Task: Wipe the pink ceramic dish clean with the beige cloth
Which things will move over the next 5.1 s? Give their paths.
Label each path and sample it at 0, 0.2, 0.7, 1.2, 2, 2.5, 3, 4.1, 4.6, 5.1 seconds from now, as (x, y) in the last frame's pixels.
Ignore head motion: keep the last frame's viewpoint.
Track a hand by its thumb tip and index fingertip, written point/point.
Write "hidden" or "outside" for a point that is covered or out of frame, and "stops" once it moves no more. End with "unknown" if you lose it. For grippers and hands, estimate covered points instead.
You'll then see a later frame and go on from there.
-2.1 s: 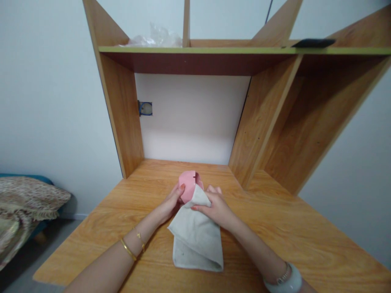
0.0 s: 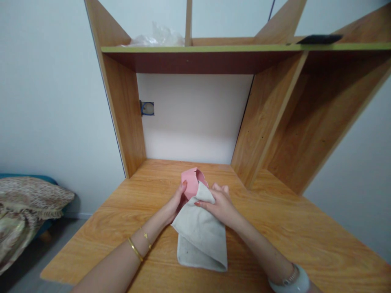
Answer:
pink ceramic dish: (194, 182) (192, 184) (196, 182) (193, 183) (175, 177) (181, 179) (191, 187) (268, 197) stops
beige cloth: (202, 230) (201, 231) (202, 229) (201, 231) (204, 227) (206, 223) stops
left hand: (186, 182)/(199, 183) (179, 180)/(195, 181) (184, 184)/(197, 183) (185, 182)/(199, 184) (165, 173)/(176, 173) (164, 173)/(190, 177) (173, 178)/(201, 193) (194, 190)/(199, 186) (191, 188)/(198, 185) (189, 186)/(193, 183)
right hand: (195, 202)/(198, 200) (196, 203)/(198, 204) (196, 199)/(200, 202) (196, 203)/(199, 202) (200, 201)/(199, 197) (208, 181)/(203, 180) (206, 184)/(204, 194) (276, 192)/(270, 195) (270, 192)/(275, 203) unknown

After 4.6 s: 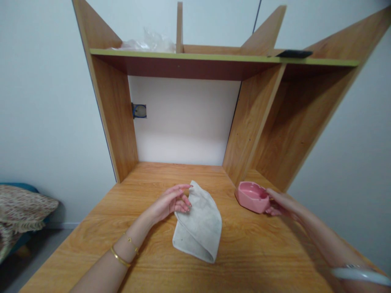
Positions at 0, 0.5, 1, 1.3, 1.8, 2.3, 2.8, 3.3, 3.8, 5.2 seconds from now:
beige cloth: (199, 223) (199, 223) (199, 223) (195, 229) (211, 215) (221, 224) (225, 224) (207, 201) (195, 161) (196, 206)
left hand: (184, 190)/(191, 187) (182, 189)/(186, 186) (179, 201)/(182, 198) (185, 199)/(187, 194) (187, 212)/(189, 211) (184, 211)/(183, 214) (174, 264)/(187, 246) (177, 201)/(179, 199) (163, 142)/(162, 141) (167, 197)/(171, 190)

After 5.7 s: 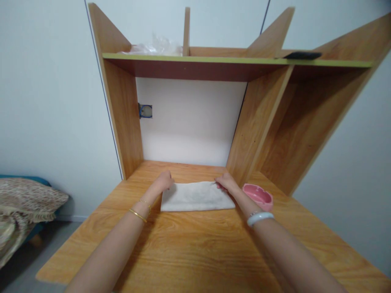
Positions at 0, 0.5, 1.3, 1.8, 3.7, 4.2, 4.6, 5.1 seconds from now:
beige cloth: (197, 197) (194, 197) (180, 198) (177, 197) hidden hidden (282, 242) (282, 242)
left hand: (171, 184)/(172, 182) (159, 177)/(161, 177) (156, 176)/(156, 178) (156, 176)/(155, 177) (157, 179)/(157, 180) (158, 179)/(157, 181) (160, 180)/(160, 181) (171, 186)/(167, 193)
right hand: (213, 177)/(214, 178) (233, 203)/(235, 207) (198, 178)/(197, 179) (160, 197)/(158, 197) unknown

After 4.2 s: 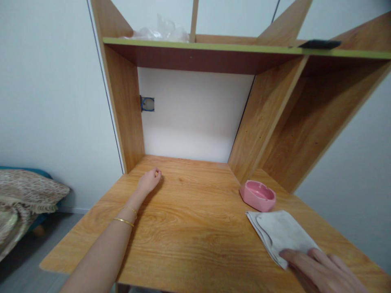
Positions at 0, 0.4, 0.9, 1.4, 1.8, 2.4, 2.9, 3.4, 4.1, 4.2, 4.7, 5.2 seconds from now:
left hand: (160, 174)/(159, 175) (163, 174)/(162, 176) (173, 181)/(170, 188) (184, 188)/(179, 195) stops

